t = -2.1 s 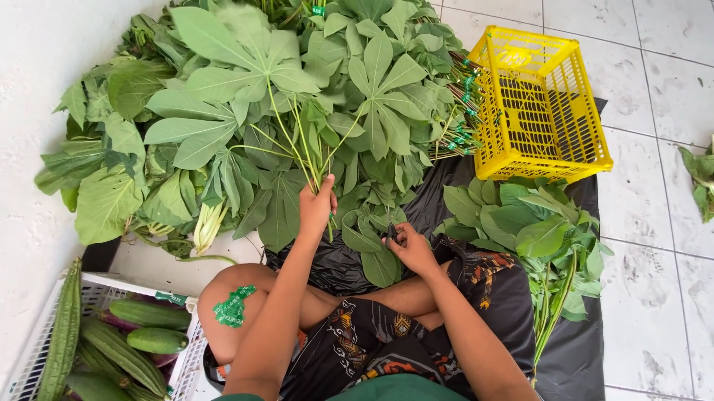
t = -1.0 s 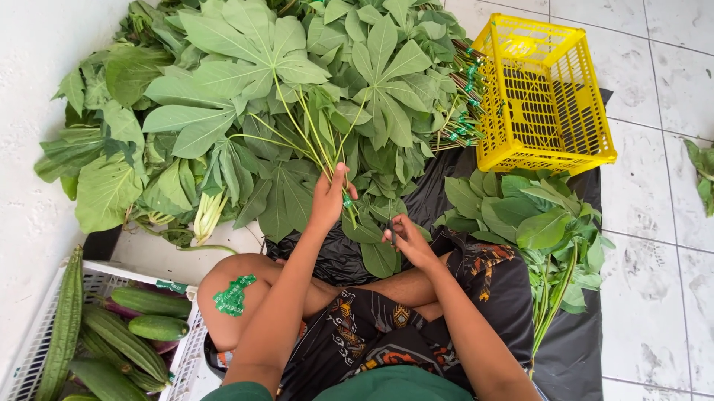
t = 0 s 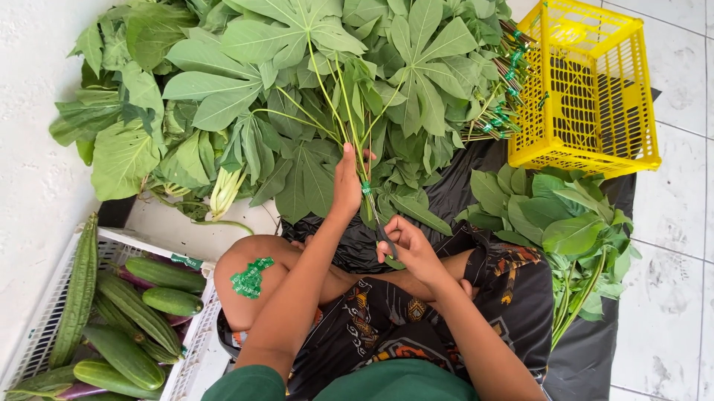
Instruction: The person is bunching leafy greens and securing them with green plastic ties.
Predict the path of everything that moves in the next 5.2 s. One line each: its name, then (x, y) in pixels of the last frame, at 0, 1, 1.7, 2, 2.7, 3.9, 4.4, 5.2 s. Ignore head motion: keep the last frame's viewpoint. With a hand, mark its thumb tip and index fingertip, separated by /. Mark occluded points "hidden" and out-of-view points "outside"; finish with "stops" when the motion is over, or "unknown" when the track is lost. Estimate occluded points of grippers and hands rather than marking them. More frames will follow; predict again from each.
small black-handled scissors: (383, 232) (387, 230) (384, 231) (384, 230) (395, 222) (387, 234) stops
bunch of cassava leaves: (328, 76) (334, 71) (334, 73) (335, 72) (333, 77) (351, 95) (357, 94) (357, 100)
left hand: (342, 145)/(374, 159) (347, 146)/(374, 156) (355, 149)/(376, 161) (356, 147)/(379, 159) (358, 149)/(375, 163) (401, 198)/(389, 175) (399, 204)/(392, 182) (401, 208)/(393, 192)
right hand: (379, 243)/(383, 237) (385, 241)/(387, 238) (379, 236)/(383, 231) (378, 235)/(384, 230) (384, 233)/(394, 226) (396, 239)/(386, 236) (407, 225)/(406, 214) (407, 225)/(403, 217)

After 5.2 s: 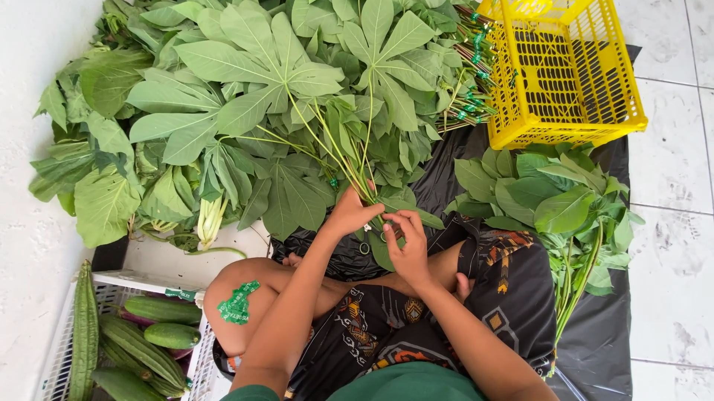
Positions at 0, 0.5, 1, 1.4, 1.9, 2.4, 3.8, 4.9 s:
left hand: (383, 207)/(374, 192) (380, 206)/(375, 195) (383, 199)/(379, 195) (384, 197)/(384, 200) (388, 200)/(388, 200) (391, 194)/(376, 203) stops
right hand: (388, 223)/(383, 216) (385, 225)/(381, 214) (392, 221)/(387, 210) (389, 213)/(391, 216) (392, 212)/(393, 217) (384, 220)/(383, 217) (398, 207)/(376, 214) (395, 218)/(390, 219)

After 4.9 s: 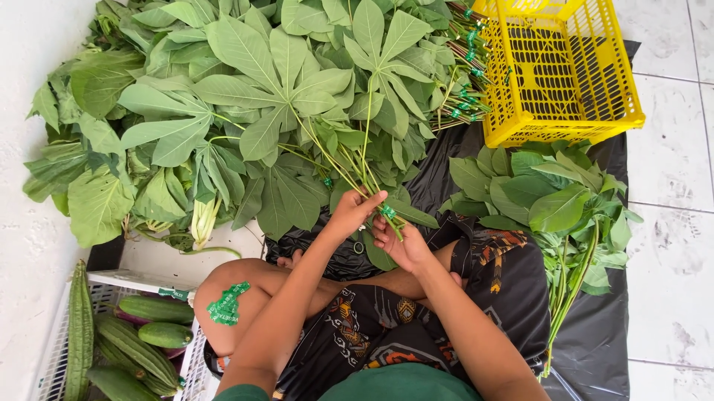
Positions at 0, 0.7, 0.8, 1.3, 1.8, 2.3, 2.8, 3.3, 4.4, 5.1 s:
bunch of cassava leaves: (322, 115) (318, 114) (318, 115) (327, 119) (321, 132) (321, 132) (321, 132) (321, 132) (313, 111) (328, 106)
green plastic tie: (387, 211) (379, 209) (381, 208) (403, 194) (394, 208) (349, 211) (235, 292) (226, 301) (218, 294) (218, 294)
left hand: (383, 195)/(377, 204) (373, 193)/(368, 207) (372, 192)/(368, 207) (375, 198)/(363, 227) (385, 207)/(388, 210) (336, 219)/(322, 229) (214, 310)/(200, 329) (227, 294)/(198, 304) (353, 180)/(350, 183) (357, 180)/(368, 189)
right hand: (393, 217)/(388, 218) (387, 207)/(381, 213) (393, 206)/(389, 207) (410, 197)/(415, 197) (399, 208)/(396, 211) (360, 213)/(362, 214) (232, 293)/(237, 292) (313, 246)/(327, 251) (355, 197)/(357, 207) (382, 192)/(395, 218)

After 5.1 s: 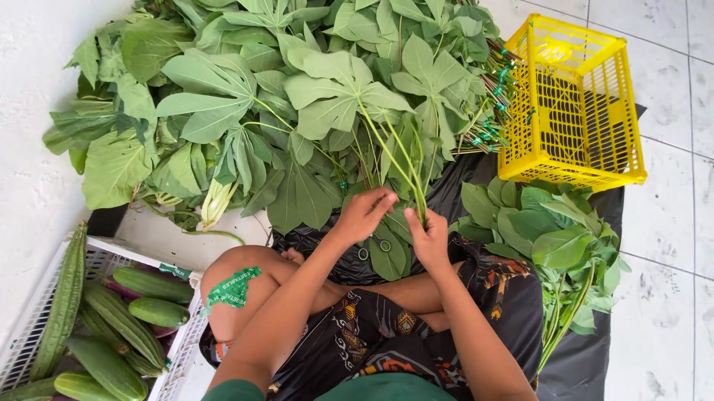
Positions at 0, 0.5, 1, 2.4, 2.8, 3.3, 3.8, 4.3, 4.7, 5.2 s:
bunch of cassava leaves: (371, 117) (483, 76) (450, 113) (541, 229) (539, 227) (539, 234) stops
small bunch of cassava leaves: (344, 139) (344, 139) (344, 139) (344, 139) (344, 139) (344, 139) (344, 139) (338, 124) (339, 122) (350, 119)
left hand: (388, 193)/(395, 203) (391, 203)/(395, 212) (395, 219)/(395, 221) (561, 288)/(547, 271) (562, 283)/(550, 272) (546, 272)/(547, 269) (387, 174)/(384, 174) (373, 182)/(356, 168) (367, 180)/(353, 168) (368, 171)/(363, 168)
right hand: (408, 209)/(416, 237) (468, 201)/(448, 233) (425, 215)/(417, 215) (562, 329)/(561, 325) (572, 330)/(585, 330) (555, 278)/(565, 271) (433, 206)/(432, 199) (374, 211)/(373, 203) (372, 202)/(378, 199) (373, 207)/(378, 209)

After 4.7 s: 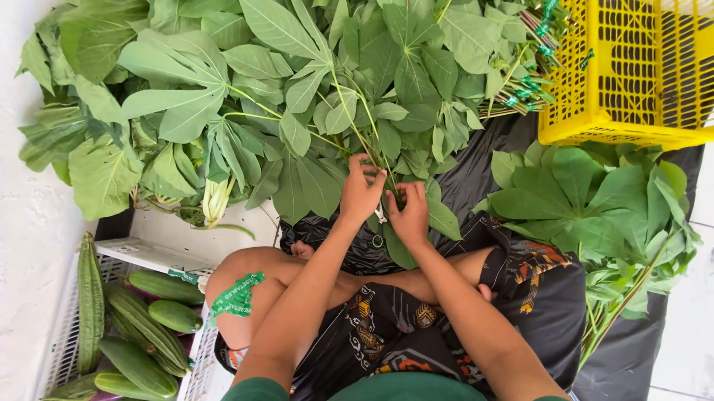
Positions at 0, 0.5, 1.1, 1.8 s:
small bunch of cassava leaves: (344, 106) (354, 103) (520, 73) (485, 110)
left hand: (381, 171)/(365, 157) (379, 163)/(374, 158) (390, 177)/(401, 183) (425, 210)/(426, 206)
right hand: (389, 193)/(396, 189) (389, 201)/(395, 203) (500, 199)/(455, 206) (440, 213)/(435, 200)

